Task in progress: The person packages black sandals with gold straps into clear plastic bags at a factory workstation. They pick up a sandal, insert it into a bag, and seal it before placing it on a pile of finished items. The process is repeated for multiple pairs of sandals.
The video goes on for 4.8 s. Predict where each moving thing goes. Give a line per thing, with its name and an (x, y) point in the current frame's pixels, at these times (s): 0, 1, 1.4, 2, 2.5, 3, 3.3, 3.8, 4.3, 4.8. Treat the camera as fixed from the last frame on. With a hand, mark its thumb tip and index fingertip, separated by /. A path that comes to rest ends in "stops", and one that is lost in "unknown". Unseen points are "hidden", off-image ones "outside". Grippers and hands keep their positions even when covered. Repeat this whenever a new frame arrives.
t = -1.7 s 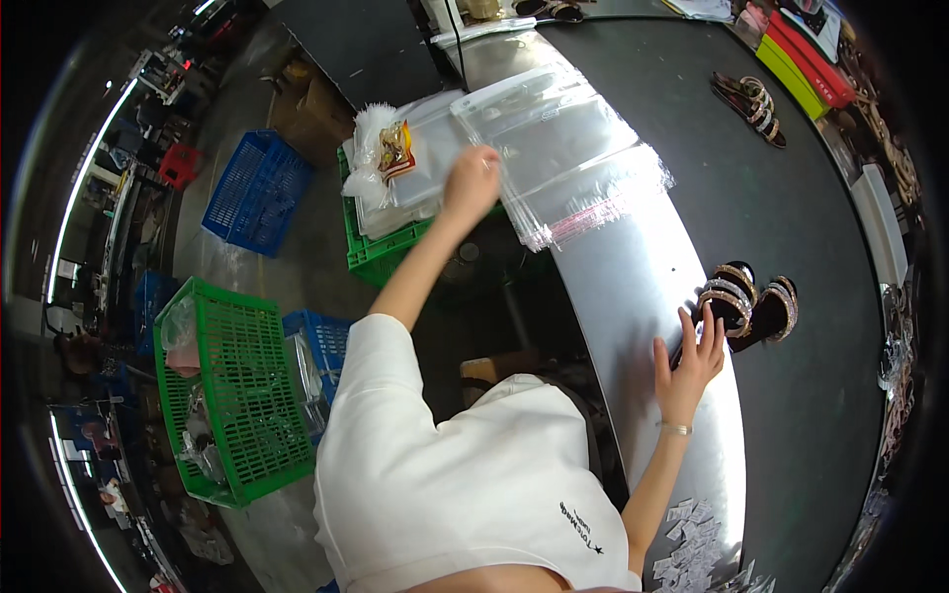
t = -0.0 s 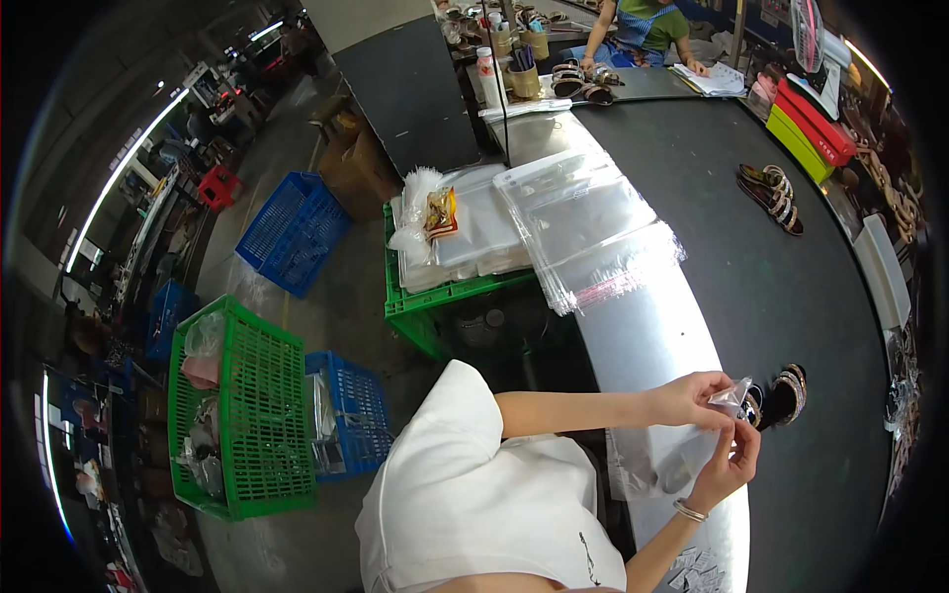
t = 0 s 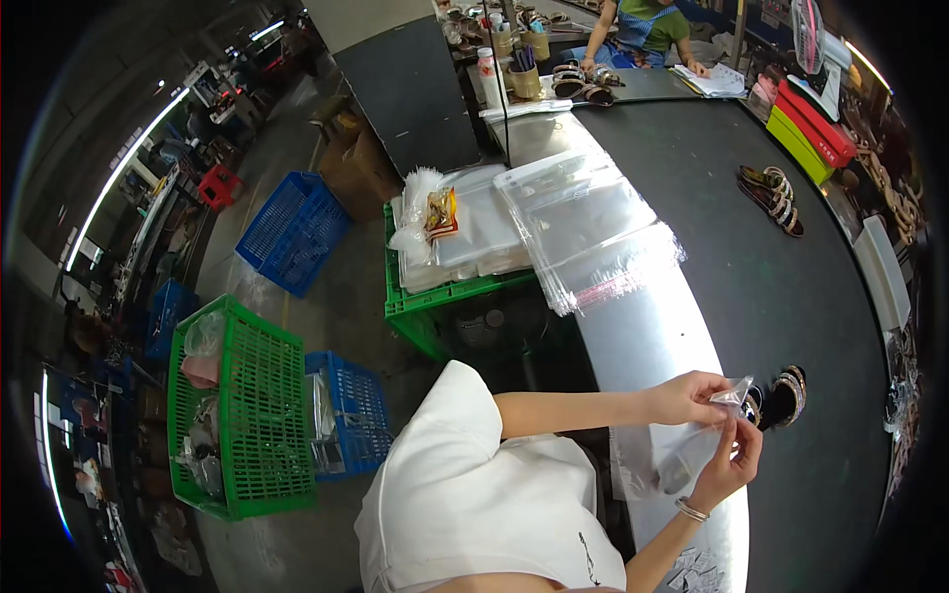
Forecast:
black sandal with gold straps: (746, 411) (746, 411) (746, 411) (746, 411) (746, 411) (765, 463) (692, 460) (777, 409) (807, 384) (807, 384)
small clear plastic bag: (679, 442) (698, 416) (684, 419) (666, 446) (682, 393) (673, 408) (664, 396) (774, 397) (810, 378) (810, 378)
small clear plastic bag: hidden hidden hidden hidden hidden (661, 346) (661, 346) (661, 346) (704, 365) (731, 323)
left hand: (728, 405)/(729, 408) (702, 366)/(712, 330) (715, 392)/(716, 404) (708, 390)/(699, 405) (668, 305)/(665, 328) (689, 363)/(687, 377) (704, 390)/(705, 397) (711, 439)/(729, 431) (738, 383)/(737, 356) (765, 323)/(756, 312)
right hand: (731, 422)/(733, 423) (736, 417)/(730, 420) (725, 421)/(732, 416) (704, 424)/(711, 428) (690, 453)/(702, 457) (687, 500)/(715, 496) (663, 517)/(694, 496) (754, 436)/(768, 428) (728, 404)/(740, 400) (760, 341)/(768, 343)

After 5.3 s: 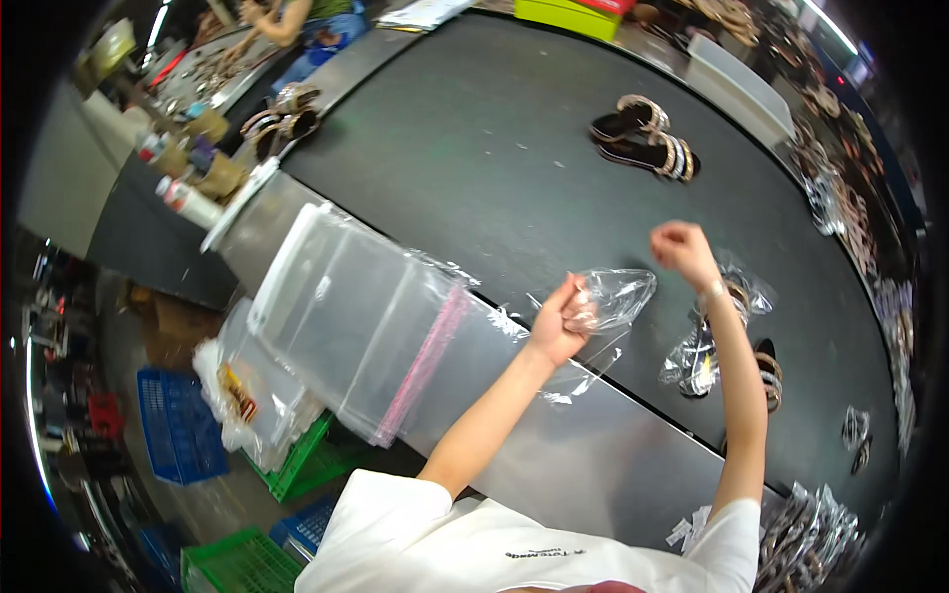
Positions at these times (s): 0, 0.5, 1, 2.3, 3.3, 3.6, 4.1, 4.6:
black sandal with gold straps: (630, 119) (638, 123) (632, 201) (671, 505) (602, 507) (640, 522) (567, 485) (543, 456)
black sandal with gold straps: (652, 154) (671, 164) (684, 230) (705, 320) stops
small clear plastic bag: (590, 323) (593, 331) (587, 319) (496, 442) (547, 468) (647, 453) (531, 444) (510, 429)
left hand: (572, 273)/(580, 289) (588, 282)/(597, 294) (577, 267)/(585, 278) (553, 434)/(558, 442) (605, 479)/(602, 471) (600, 554)/(611, 551) (536, 444)/(570, 434) (528, 448)/(526, 420)
right hand: (656, 238)/(655, 236) (600, 146)/(631, 126) (625, 270)/(632, 222) (644, 511)/(650, 494) (631, 505)/(634, 494) (647, 497)/(637, 487) (679, 510)/(695, 502) (689, 516)/(705, 511)

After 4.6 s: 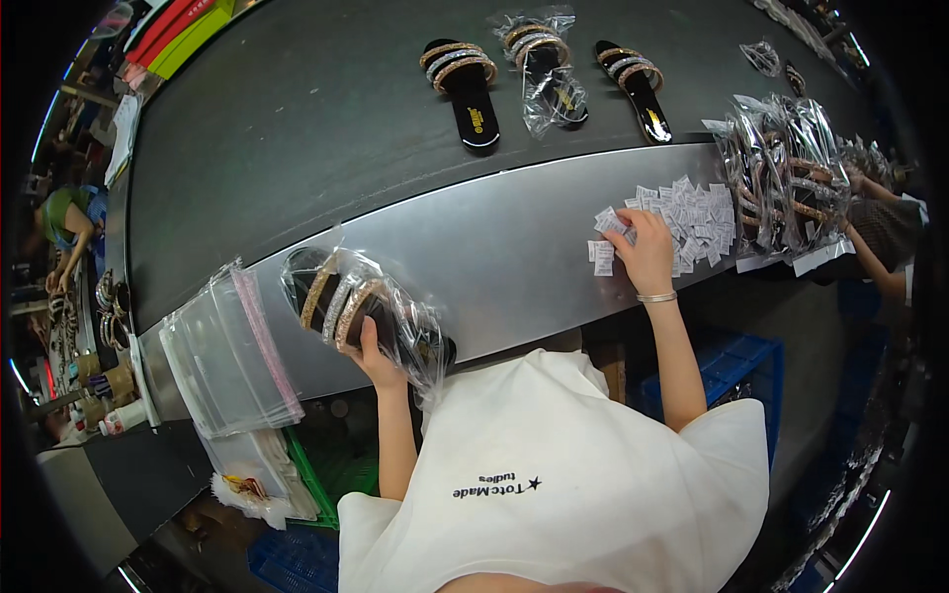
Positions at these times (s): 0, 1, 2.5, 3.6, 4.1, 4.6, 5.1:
black sandal with gold straps: (546, 71) (546, 71) (357, 139) (361, 219) stops
black sandal with gold straps: (635, 89) (653, 84) (327, 314) (242, 283) (295, 346) (289, 292) (246, 201)
black sandal with gold straps: (363, 314) (370, 323) (380, 317) (214, 354) (297, 389) (281, 328) (194, 294)
small clear plastic bag: (543, 71) (543, 71) (359, 137) (358, 213) stops
small clear plastic bag: (371, 319) (375, 327) (368, 316) (284, 369) (325, 392) (298, 343) (204, 307)
large clear self-seal bag: hidden hidden (218, 367) (221, 395) (213, 366) (222, 352) (215, 240)
small white desiccant packet: (611, 222) (657, 125) hidden (293, 301) (319, 330) (307, 292) (298, 232)
left hand: (370, 319)/(351, 302) (382, 338)/(378, 319) (344, 322)/(339, 303) (212, 356)/(204, 344) (195, 356)/(196, 360) (228, 357)/(223, 351) (307, 326)/(290, 307)
right hand: (610, 232)/(622, 215) (652, 123)/(680, 119) (387, 182)/(393, 169) (281, 317)/(268, 297) (315, 340)/(328, 338) (303, 300)/(318, 305) (288, 251)/(289, 243)

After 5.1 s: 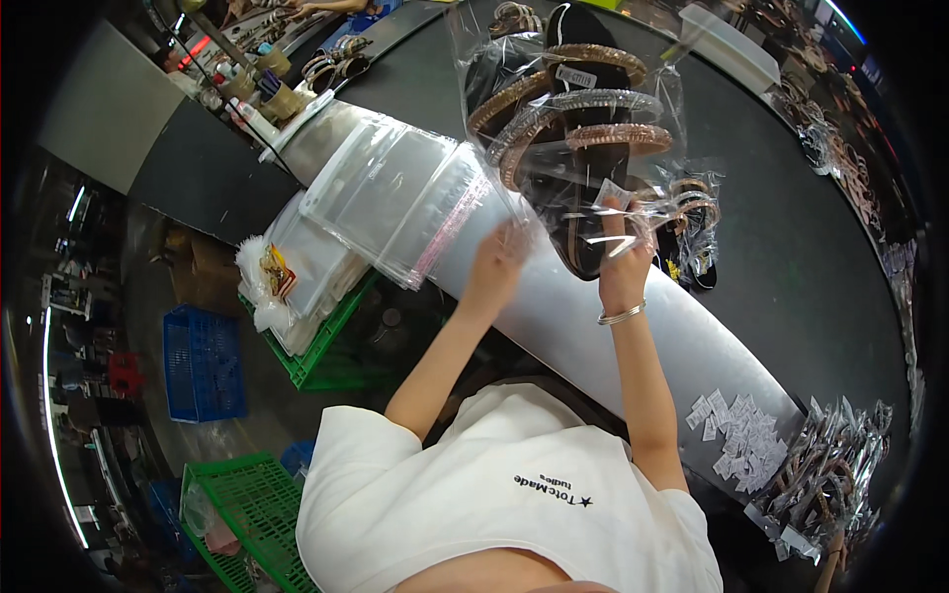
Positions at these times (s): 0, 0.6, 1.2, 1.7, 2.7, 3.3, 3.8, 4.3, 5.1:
black sandal with gold straps: (596, 141) (627, 225) (621, 244) (623, 241) (618, 254) (618, 254) (596, 359) (877, 458) (835, 489)
black sandal with gold straps: (516, 133) (550, 207) (558, 241) (558, 241) (558, 241) (558, 241) (531, 344) (860, 446) (817, 479)
small clear plastic bag: (516, 148) (552, 222) (557, 249) (557, 249) (557, 249) (557, 249) (529, 351) (858, 452) (815, 480)
large clear self-seal bag: (571, 133) (588, 200) (589, 248) (589, 252) (584, 262) (574, 251) (550, 346) (863, 450) (830, 477)
small white desiccant packet: (612, 197) (636, 248) (629, 238) (629, 238) (629, 238) (629, 238) hidden hidden hidden
left hand: (534, 244)/(531, 222) (566, 301)/(576, 274) (532, 309)/(535, 302) (516, 316)/(527, 326) (512, 311)/(528, 324) (506, 334)/(520, 327) (489, 377)/(498, 376) (673, 426)/(718, 398) (574, 301)/(585, 288)
right hand: (611, 199)/(604, 196) (635, 252)/(631, 258) (578, 318)/(594, 295) (566, 323)/(572, 310) (546, 402)/(556, 392) (636, 362)/(627, 350) (585, 409)/(586, 418) unknown

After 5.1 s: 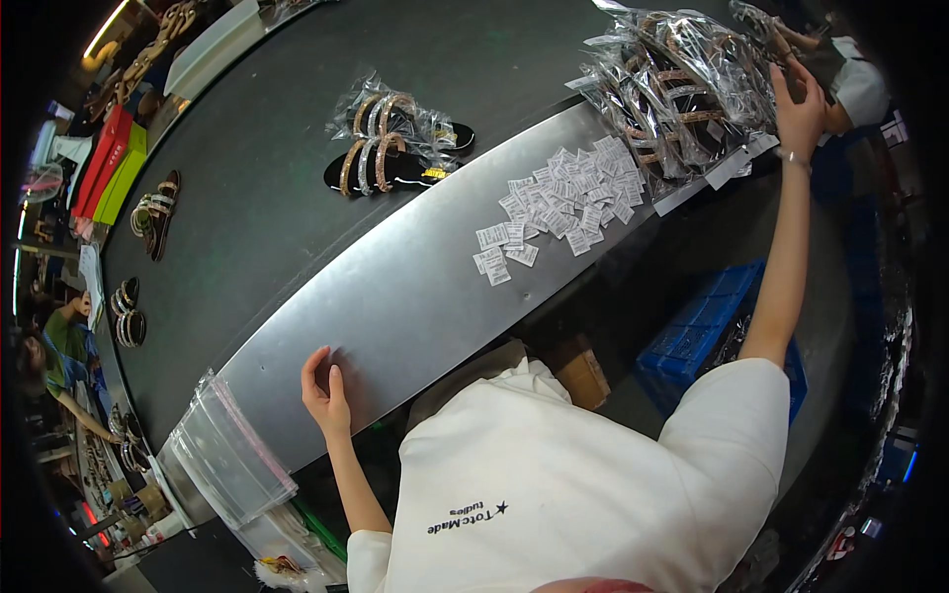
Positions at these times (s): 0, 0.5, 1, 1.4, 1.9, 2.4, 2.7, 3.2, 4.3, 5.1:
black sandal with gold straps: (145, 215) (145, 215) (145, 215) (145, 215) (145, 215) (159, 209) (157, 255) (263, 386) (285, 367) (291, 360)
black sandal with gold straps: (162, 212) (162, 212) (162, 212) (162, 212) (162, 212) (148, 215) (185, 268) stops
small white desiccant packet: hidden (582, 177) (520, 148) (457, 244) hidden hidden hidden hidden hidden hidden
left hand: (332, 367)/(324, 351) (336, 371)/(328, 356) (345, 373)/(334, 360) (315, 369)/(310, 357) (193, 246)/(172, 239) (205, 206)/(193, 201) (199, 243)/(197, 240) (342, 388)/(330, 369) (278, 516)/(280, 521) (269, 552)/(270, 547)
right hand: (767, 67)/(785, 58) (586, 185)/(583, 170) (516, 144)/(532, 145) (456, 244)/(465, 231) (429, 313)/(424, 281) (420, 310)/(410, 288) (428, 293)/(426, 285) (380, 312)/(371, 298) (343, 400)/(331, 390) (351, 401)/(340, 393)

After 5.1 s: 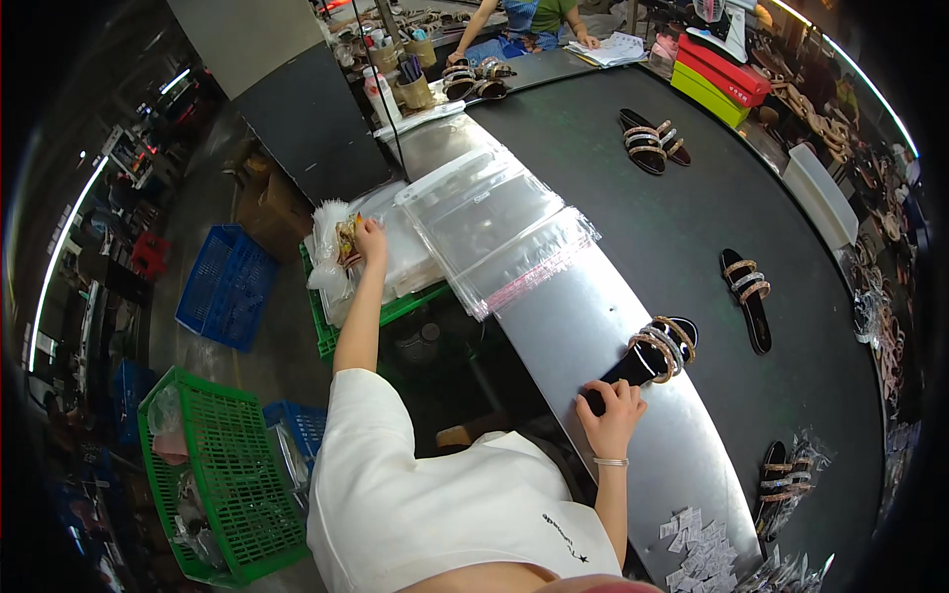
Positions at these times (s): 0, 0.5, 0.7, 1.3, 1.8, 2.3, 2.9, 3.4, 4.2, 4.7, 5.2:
black sandal with gold straps: (645, 362) (657, 362) (656, 363) (692, 394) (692, 394) (692, 394) (692, 394) (692, 394) (665, 420) (661, 386) (705, 368)
small clear plastic bag: (389, 245) (378, 198) (379, 126) (644, 328) (656, 367) (657, 363) (645, 364) (628, 371) (601, 335) (667, 333) (712, 280)
left hand: (369, 219)/(373, 221) (341, 181)/(344, 177) (325, 137)/(331, 129) (624, 312)/(633, 316) (656, 359)/(669, 357) (651, 357)/(664, 355) (649, 384)/(647, 388) (598, 328)/(603, 341) (635, 346)/(639, 359) (643, 424)/(657, 414) (695, 374)/(712, 355)
right hand: (582, 400)/(592, 390) (585, 399)/(592, 392) (584, 403)/(591, 394) (640, 405)/(661, 396) (653, 383)/(680, 377) (668, 390)/(673, 392) (642, 396)/(666, 387) (650, 414)/(650, 423) (633, 482)/(673, 452) (634, 435)/(666, 412) (678, 424)/(728, 404)

